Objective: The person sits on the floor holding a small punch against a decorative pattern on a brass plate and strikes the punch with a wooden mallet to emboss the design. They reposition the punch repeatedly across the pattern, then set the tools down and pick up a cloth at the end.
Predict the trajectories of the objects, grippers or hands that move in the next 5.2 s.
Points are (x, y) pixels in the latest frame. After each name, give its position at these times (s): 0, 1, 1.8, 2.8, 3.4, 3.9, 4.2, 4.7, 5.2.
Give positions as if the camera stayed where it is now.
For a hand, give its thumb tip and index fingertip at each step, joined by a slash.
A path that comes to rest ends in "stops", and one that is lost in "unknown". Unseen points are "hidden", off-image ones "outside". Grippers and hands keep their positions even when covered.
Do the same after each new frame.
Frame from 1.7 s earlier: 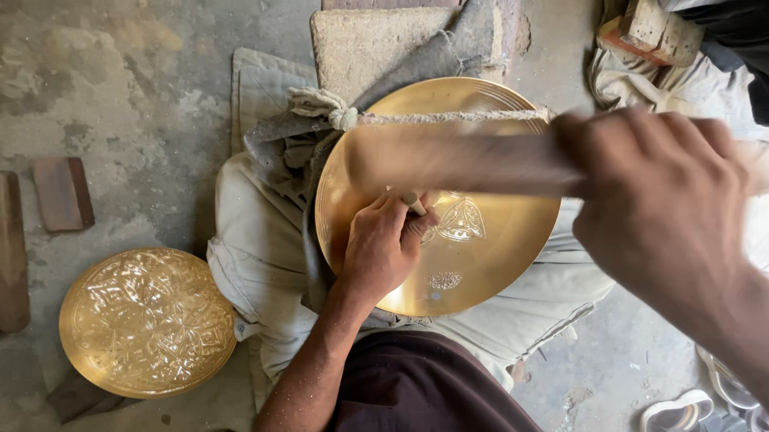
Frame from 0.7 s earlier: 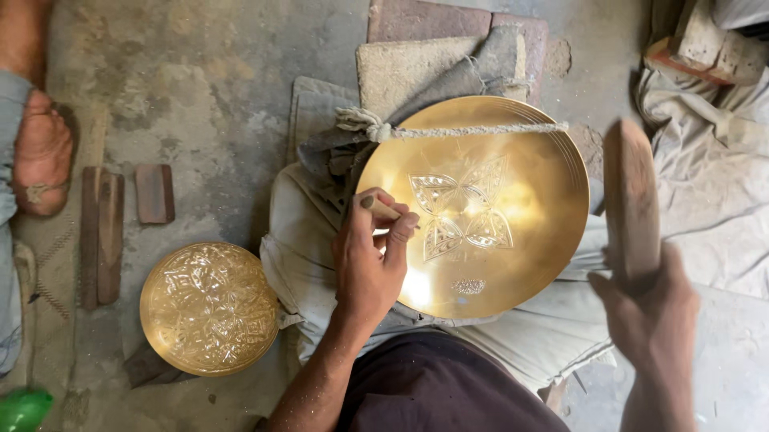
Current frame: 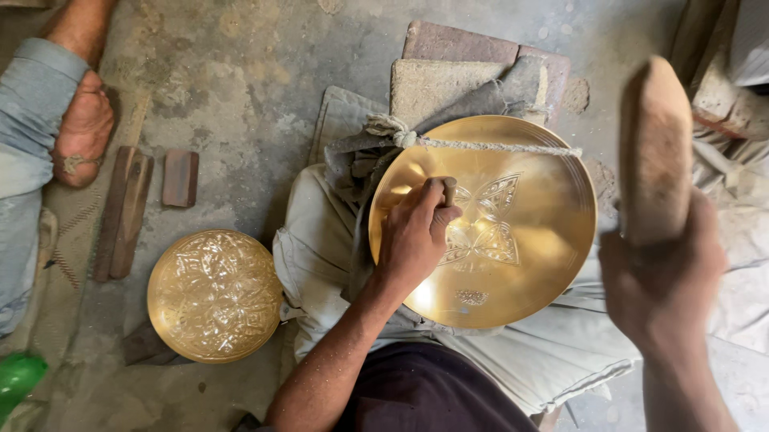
wooden stick mallet: (656, 186) (598, 220) (598, 202) (589, 312) (647, 250) (629, 262) (638, 270) (613, 283) (597, 297)
small metal punch: (447, 194) hidden hidden (460, 193) (455, 206) (461, 211) (472, 215) (470, 225) (468, 230)
large brass plate with four-petal design: (483, 222) (483, 222) (456, 203) (462, 223) stops
left hand: (458, 207)/(449, 190) (443, 213)/(431, 202) (385, 260)/(375, 242) (478, 211)/(472, 193) (477, 223)/(464, 213) (477, 229)/(466, 213) (479, 233)/(472, 215) (477, 239)/(477, 225) (468, 236)/(476, 229)
right hand: (616, 230)/(651, 192) (589, 224)/(584, 194) (556, 190)/(597, 188) (550, 316)/(587, 305) (623, 231)/(612, 202) (627, 246)/(621, 218) (625, 254)/(616, 228) (594, 276)/(602, 247) (591, 295)/(607, 264)

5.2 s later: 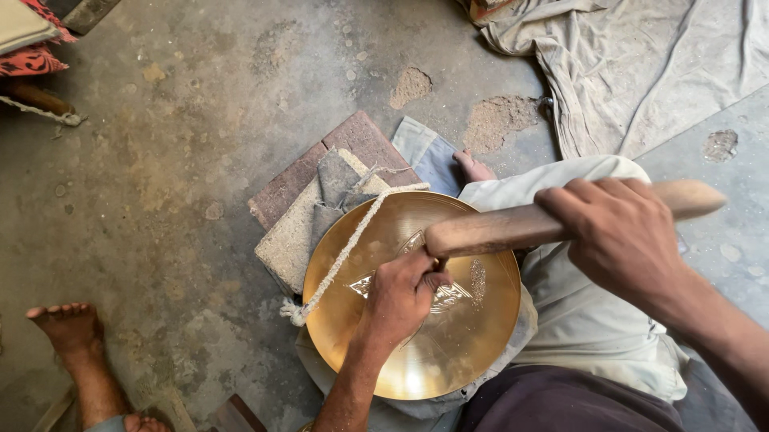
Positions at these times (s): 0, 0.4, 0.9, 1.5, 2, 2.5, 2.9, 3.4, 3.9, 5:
wooden stick mallet: (574, 218) (594, 203) (599, 231) (594, 269) (591, 276) (580, 299) (617, 268) (598, 257) (596, 260) (570, 252)
small metal punch: (439, 265) (445, 263) (452, 266) (453, 272) (459, 276) (461, 282) (323, 348) (345, 401) (387, 252) (456, 248)
left hand: (443, 269)/(443, 259) (446, 272)/(449, 252) (448, 279)/(455, 259) (443, 281)/(461, 259) (437, 287)/(465, 266) (436, 287)/(466, 275) (337, 344)/(321, 337) (357, 394)/(342, 390) (405, 257)/(386, 240) (447, 267)/(454, 242)
right hand: (570, 221)/(554, 188) (569, 234)/(567, 199) (571, 261)/(575, 220) (585, 280)/(581, 240) (593, 301)/(595, 261) (581, 308)/(578, 273) (588, 271)/(613, 258) (564, 258)/(597, 238) (566, 263)/(594, 245) (574, 267)/(580, 224)

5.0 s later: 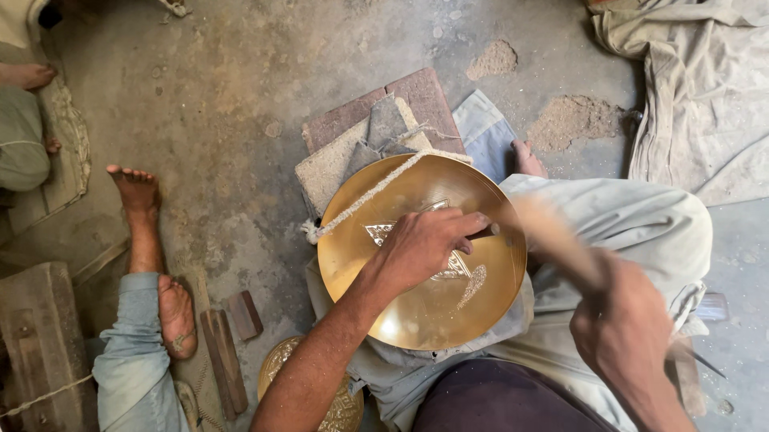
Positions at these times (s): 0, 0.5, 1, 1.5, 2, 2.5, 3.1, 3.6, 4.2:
wooden stick mallet: (595, 276) (598, 204) (543, 149) (576, 121) (578, 134) (572, 151) (587, 162) (613, 151) (589, 224)
small metal punch: (479, 233) (427, 220) (441, 220) (442, 217) (445, 217) (448, 220) (455, 226) (458, 228) (466, 237)
left hand: (464, 247)/(479, 226) (443, 227)/(433, 214) (449, 228)/(439, 221) (455, 228)/(443, 215) (458, 228)/(444, 217) (459, 232)/(449, 215) (463, 239)/(455, 215) (462, 242)/(461, 217) (463, 248)/(472, 224)
right hand: (593, 291)/(617, 252) (599, 231)/(615, 183) (570, 154)/(554, 131) (583, 164)/(569, 131) (595, 157)/(579, 131) (592, 175)/(577, 137) (587, 197)/(589, 158) (597, 201)/(600, 163) (617, 231)/(605, 200)

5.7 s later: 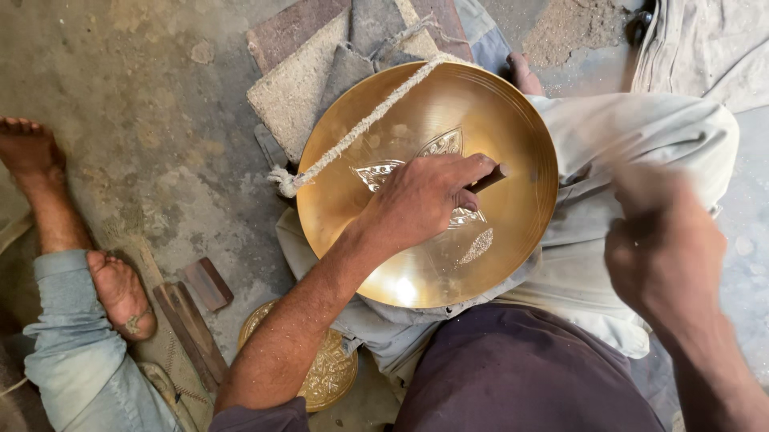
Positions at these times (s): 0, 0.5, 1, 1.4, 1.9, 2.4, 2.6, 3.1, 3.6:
wooden stick mallet: (649, 210) (631, 229) (595, 245) (625, 246) (578, 274) stops
small metal punch: (483, 181) (490, 193) (494, 203) (443, 196) (288, 267) (308, 253) (307, 285) (331, 355) (439, 369)
dark gray cloth: hidden hidden hidden hidden hidden hidden hidden (631, 302) (519, 345)
left hand: (475, 199)/(486, 168) (473, 206)/(497, 187) (471, 208)/(502, 193) (449, 211)/(455, 188) (289, 256)/(282, 258) (314, 231)/(312, 247) (314, 268)/(311, 274) (334, 345)/(329, 350) (495, 367)/(468, 315)
right hand: (616, 216)/(647, 173) (602, 234)/(642, 197) (604, 261)/(633, 218) (614, 272)/(643, 233) (695, 248)/(692, 253) (615, 281)/(612, 287) (632, 281)/(627, 287) (640, 258)/(637, 258) (585, 331)/(554, 303)

